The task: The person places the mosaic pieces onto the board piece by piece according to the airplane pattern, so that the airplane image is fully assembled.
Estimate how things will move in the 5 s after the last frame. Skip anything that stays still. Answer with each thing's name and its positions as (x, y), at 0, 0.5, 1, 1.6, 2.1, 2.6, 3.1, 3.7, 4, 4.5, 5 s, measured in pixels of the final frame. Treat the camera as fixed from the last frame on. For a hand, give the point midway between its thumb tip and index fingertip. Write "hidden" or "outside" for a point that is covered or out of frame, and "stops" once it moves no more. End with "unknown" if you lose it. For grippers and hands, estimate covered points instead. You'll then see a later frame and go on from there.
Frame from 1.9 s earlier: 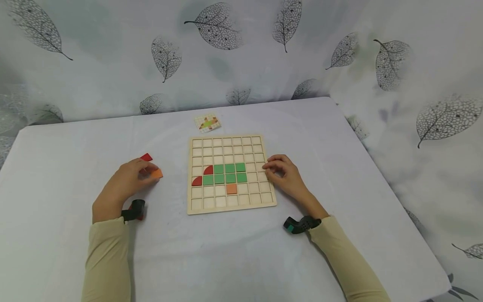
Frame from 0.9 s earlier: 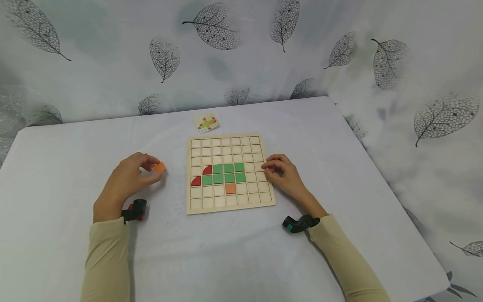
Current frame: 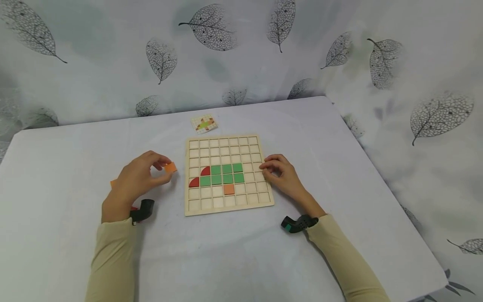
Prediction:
orange square tile: (171, 168) (179, 168) (189, 165) (203, 163) (214, 162) (219, 161) (226, 159) stops
left hand: (171, 170) (181, 170) (192, 167) (204, 166) (216, 165) (222, 163) (228, 161) (229, 161) (229, 161) (227, 161) (223, 157)

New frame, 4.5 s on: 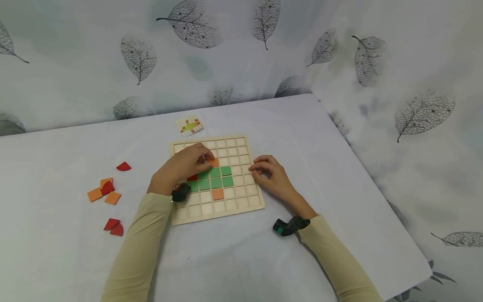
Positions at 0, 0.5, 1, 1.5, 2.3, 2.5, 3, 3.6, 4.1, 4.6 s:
left hand: (215, 164) (210, 160) (202, 161) (187, 161) (167, 163) (160, 162) (138, 160) (126, 165) (132, 170) (134, 170)

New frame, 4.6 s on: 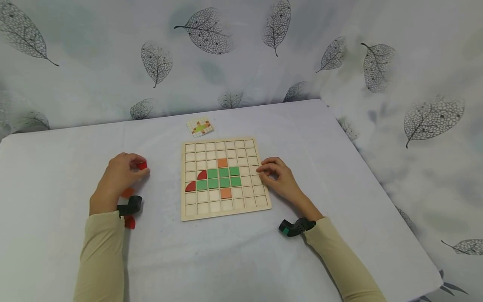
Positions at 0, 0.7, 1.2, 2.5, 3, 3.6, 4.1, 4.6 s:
red quarter-circle tile: (142, 165) (141, 165) (142, 164) (166, 159) (177, 157) (192, 153) (205, 151) (216, 151)
left hand: (148, 168) (148, 167) (149, 166) (173, 160) (183, 157) (198, 154) (211, 153) (222, 152)

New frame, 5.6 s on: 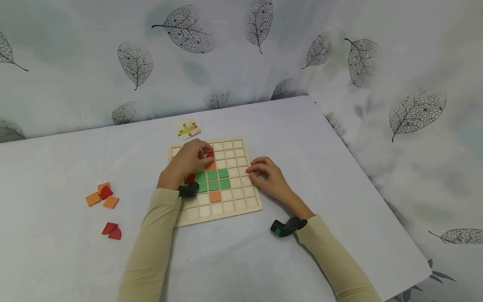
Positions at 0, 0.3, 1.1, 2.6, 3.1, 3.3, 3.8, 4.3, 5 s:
left hand: (215, 156) (215, 156) (204, 157) (153, 181) (136, 200) (125, 209) (108, 229) stops

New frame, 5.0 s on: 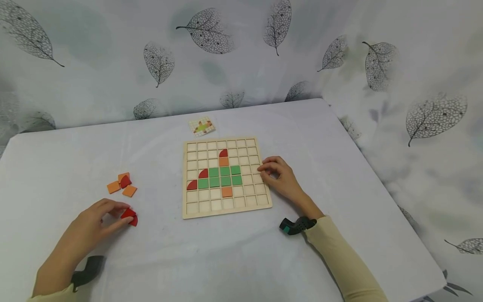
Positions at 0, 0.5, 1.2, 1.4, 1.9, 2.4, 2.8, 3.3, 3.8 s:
red quarter-circle tile: (129, 214) (140, 210) (159, 207) (166, 204) (186, 201) (200, 201) (210, 202) (227, 203) (230, 202)
left hand: (130, 217) (143, 214) (166, 210) (171, 207) (189, 205) (203, 204) (213, 205) (230, 205) (231, 202)

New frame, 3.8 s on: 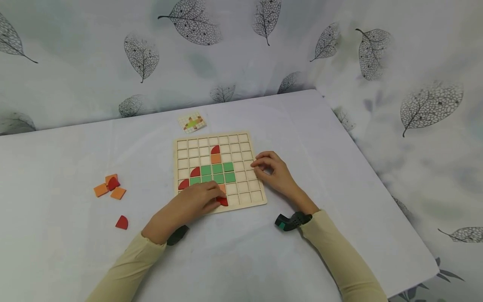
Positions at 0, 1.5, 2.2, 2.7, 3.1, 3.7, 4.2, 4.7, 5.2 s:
left hand: (224, 201) (210, 210) (190, 216) (169, 214) (151, 207) (135, 202) (123, 198) stops

